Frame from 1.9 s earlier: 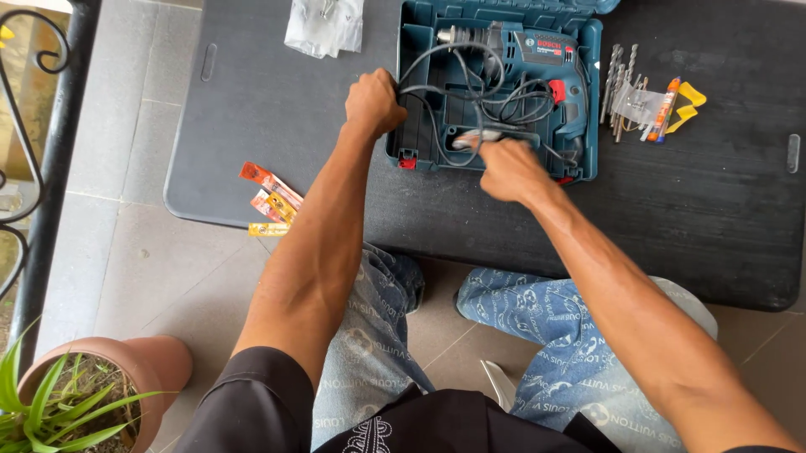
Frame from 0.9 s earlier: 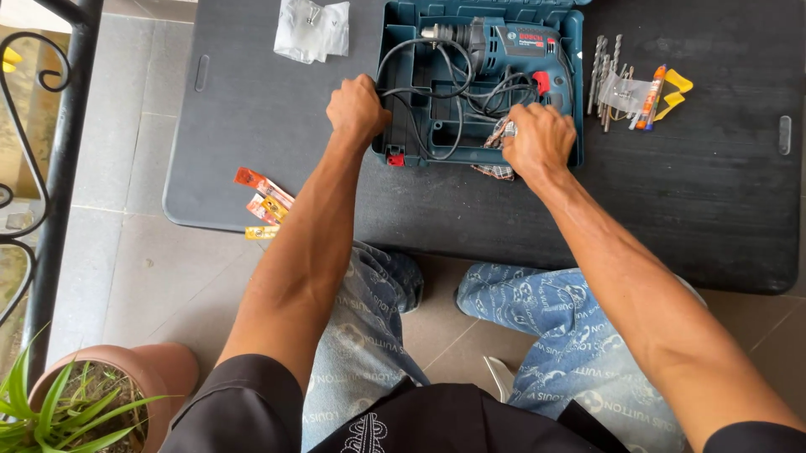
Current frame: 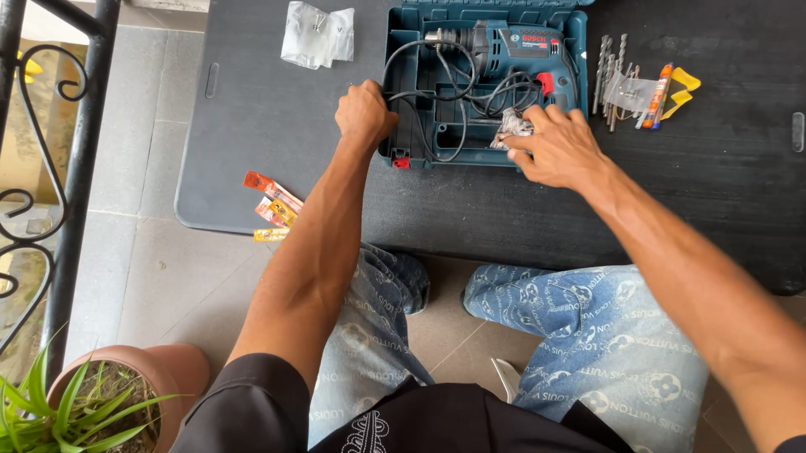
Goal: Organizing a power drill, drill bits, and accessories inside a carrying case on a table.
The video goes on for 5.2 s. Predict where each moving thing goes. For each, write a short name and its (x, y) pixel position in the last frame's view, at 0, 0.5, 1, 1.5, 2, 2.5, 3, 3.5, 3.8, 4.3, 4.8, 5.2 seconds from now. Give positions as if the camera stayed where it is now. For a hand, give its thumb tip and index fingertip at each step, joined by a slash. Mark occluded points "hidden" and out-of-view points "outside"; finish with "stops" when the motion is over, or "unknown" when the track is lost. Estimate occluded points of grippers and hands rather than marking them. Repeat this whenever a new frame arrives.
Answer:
checkered cloth rag: (513, 131) (504, 131) (528, 122) (490, 119) (461, 131) (455, 136) (462, 127) (465, 130) (454, 137) (452, 127) (448, 128) (506, 120)
black drill power cord: (458, 97) (447, 97) (450, 96) (456, 93) (460, 89) (455, 91) (448, 83) (453, 88) (449, 91) (446, 92) (443, 89) (442, 98)
left hand: (388, 117)/(374, 98) (385, 119)/(371, 102) (384, 115)/(374, 101) (396, 103)/(378, 98) (393, 106)/(381, 96) (392, 105)/(378, 95) (396, 99)/(381, 110) (396, 103)/(391, 127) (390, 108)/(390, 129) (393, 107)/(380, 125) (391, 107)/(376, 123) (395, 111)/(370, 111)
right hand: (510, 159)/(506, 147) (517, 185)/(502, 148) (527, 130)/(525, 108) (486, 147)/(477, 131) (462, 147)/(449, 124) (460, 145)/(446, 126) (464, 143)/(453, 125) (468, 146)/(458, 133) (452, 147)/(446, 134) (456, 139)/(466, 128) (455, 138)/(463, 127) (507, 127)/(525, 105)

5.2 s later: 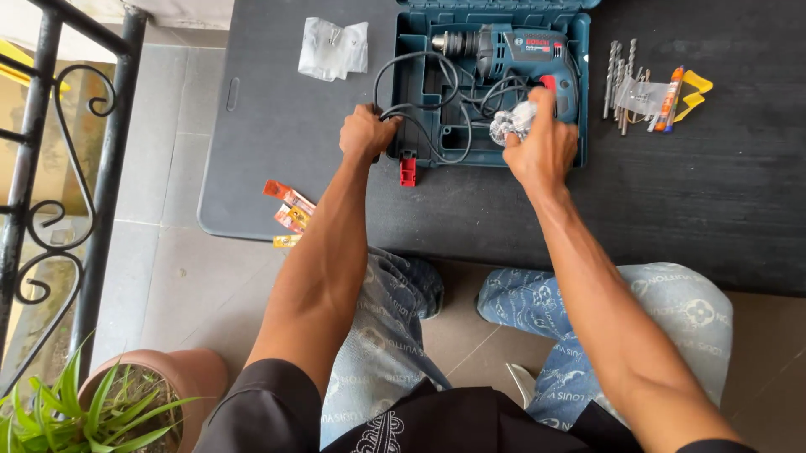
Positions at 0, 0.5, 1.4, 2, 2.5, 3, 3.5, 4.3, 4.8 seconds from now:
checkered cloth rag: (511, 123) (504, 129) (461, 115) (558, 87) (624, 63) (565, 91) (581, 82) (554, 86) (551, 99)
black drill power cord: (447, 103) (451, 108) (440, 99) (462, 76) (511, 62) (523, 76) (519, 78) (533, 73) (505, 105)
left hand: (400, 117)/(376, 118) (396, 119)/(379, 114) (394, 115)/(377, 112) (428, 78)/(398, 58) (499, 8)/outside outside outside (511, 50)/(492, 35) (489, 83)/(471, 26)
right hand: (513, 131)/(529, 108) (496, 135)/(506, 121) (462, 128)/(471, 111) (545, 91)/(567, 57) (596, 59)/(617, 5) (529, 79)/(541, 57) (570, 37)/(574, 37) (541, 79)/(553, 66) (523, 106)/(550, 63)

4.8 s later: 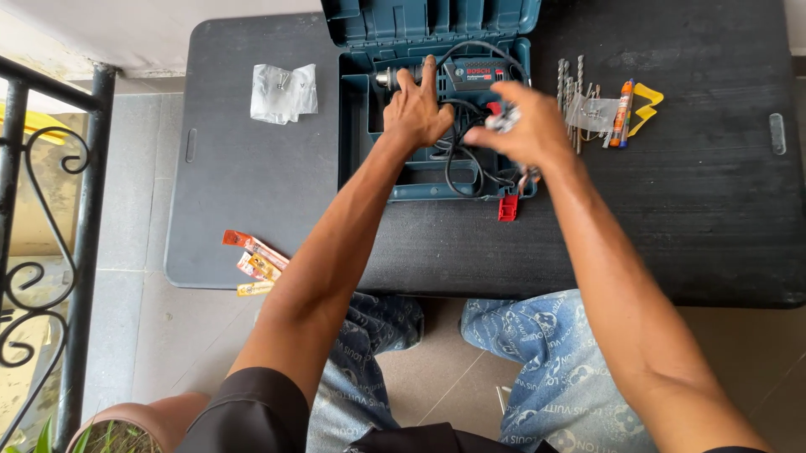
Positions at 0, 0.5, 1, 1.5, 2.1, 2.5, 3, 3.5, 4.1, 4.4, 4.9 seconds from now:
checkered cloth rag: (505, 122) (489, 134) (490, 125) (500, 130) (511, 137) (518, 141) (533, 164) (556, 164) (560, 169) stops
left hand: (447, 109)/(425, 57) (448, 153)/(449, 63) (464, 142)/(470, 104) (469, 127)/(465, 112) (461, 121)/(453, 83) (468, 135)/(469, 116) (473, 149)/(466, 107) (503, 169)/(508, 164) (519, 169)/(518, 163) (521, 164)/(513, 158) (513, 155)/(512, 147)
right hand: (479, 130)/(501, 88) (470, 146)/(475, 113) (476, 149)/(488, 111) (485, 139)/(497, 135) (488, 141)/(499, 140) (499, 150)/(508, 129) (510, 183)/(517, 139) (534, 178)/(531, 148) (537, 181)/(548, 144) (534, 186)/(547, 146) (528, 181)/(533, 158)

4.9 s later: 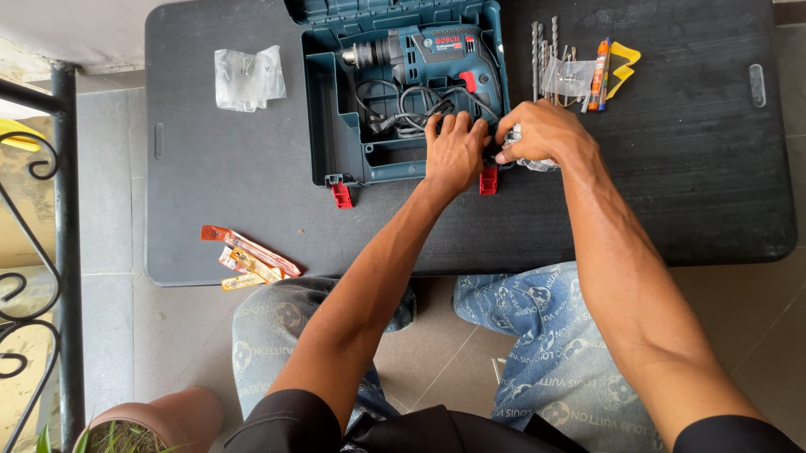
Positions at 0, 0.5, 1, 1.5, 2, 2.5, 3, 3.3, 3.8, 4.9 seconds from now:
checkered cloth rag: (529, 154) (528, 157) (534, 160) (537, 160) (552, 156) (537, 156) (541, 155) (543, 154) (529, 150) (320, 102)
black drill power cord: (423, 109) (423, 109) (425, 109) (423, 112) (424, 114) (429, 108) (418, 97) (417, 96) (420, 102) (472, 107)
left hand: (485, 140)/(483, 132) (490, 144)/(487, 143) (492, 146)/(484, 147) (492, 154)/(486, 150) (490, 162)/(487, 160) (492, 143)/(486, 139) (472, 136)/(467, 132) (467, 144)/(471, 133) (466, 142)/(469, 140) (261, 92)/(240, 82)
right hand: (501, 167)/(505, 142) (502, 161)/(503, 153) (506, 160)/(504, 148) (508, 162)/(506, 151) (520, 157)/(512, 148) (508, 167)/(502, 152) (484, 159)/(502, 132) (487, 149)/(496, 138) (489, 134)/(496, 122) (327, 104)/(325, 49)

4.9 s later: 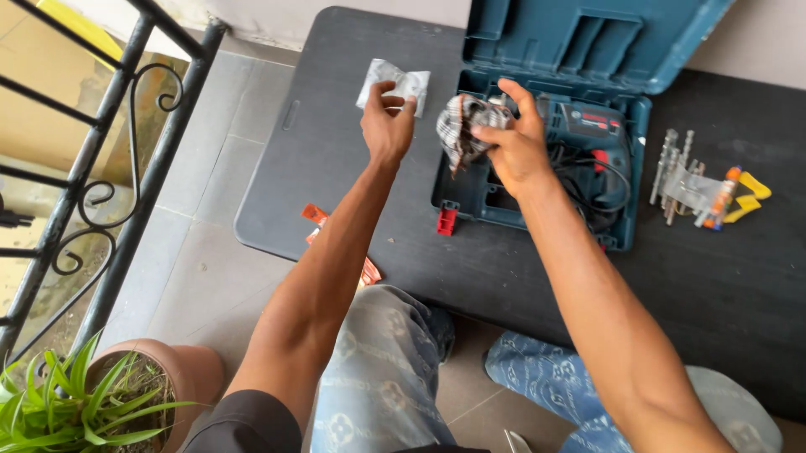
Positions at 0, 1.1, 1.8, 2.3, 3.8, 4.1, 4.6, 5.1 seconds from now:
checkered cloth rag: (469, 128) (405, 70) (397, 26) (326, 104) (428, 242) (463, 185) (515, 221) (533, 305)
crumpled translucent plastic bag: (394, 86) (386, 87) (397, 98) (398, 147) (445, 169) (430, 186) (445, 192) (452, 223)
left hand: (414, 101)/(397, 86) (391, 82)/(380, 86) (360, 58)/(398, 46) (391, 75)/(428, 50) (414, 87)/(497, 76) (436, 81)/(512, 80) (468, 103)/(546, 123) (505, 103)/(565, 163)
right hand: (476, 132)/(494, 86) (396, 80)/(406, 61) (389, 4)/outside (321, 83)/(309, 35) (445, 281)/(412, 248) (463, 238)/(444, 193) (494, 267)/(495, 202) (492, 357)/(482, 321)

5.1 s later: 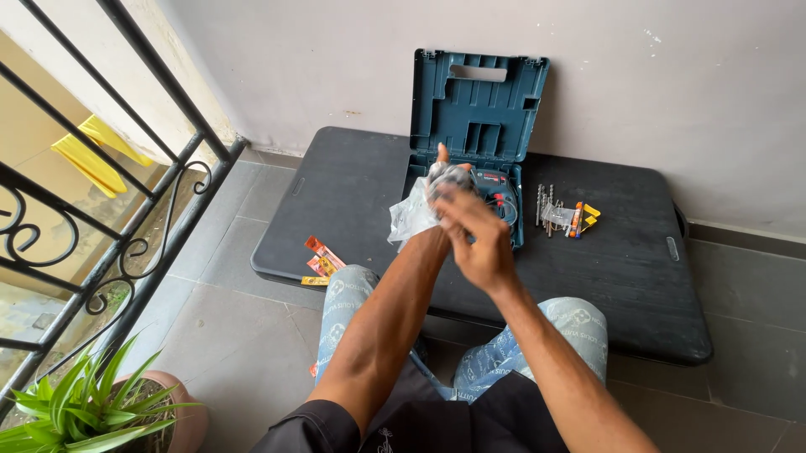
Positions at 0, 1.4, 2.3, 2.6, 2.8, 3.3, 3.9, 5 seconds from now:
checkered cloth rag: (450, 184) (465, 186) (515, 205) (471, 219) (468, 221) (466, 214) (477, 223) (552, 182)
crumpled translucent plastic bag: (414, 211) (419, 207) (439, 178) (441, 163) (448, 153) (462, 150) (473, 185) (506, 158)
left hand: (435, 150)/(464, 166) (485, 157)/(498, 167) (488, 147)/(457, 145) (488, 141)/(452, 134) (482, 139)/(460, 122) (477, 140)/(476, 110) (463, 125)/(468, 106) (437, 170)/(445, 163)
right hand: (437, 218)/(431, 200) (431, 216)/(425, 211) (563, 170)/(527, 180) (528, 174)/(465, 165) (548, 179)/(469, 160) (555, 173)/(465, 167) (496, 182)/(493, 176) (554, 144)/(551, 123)

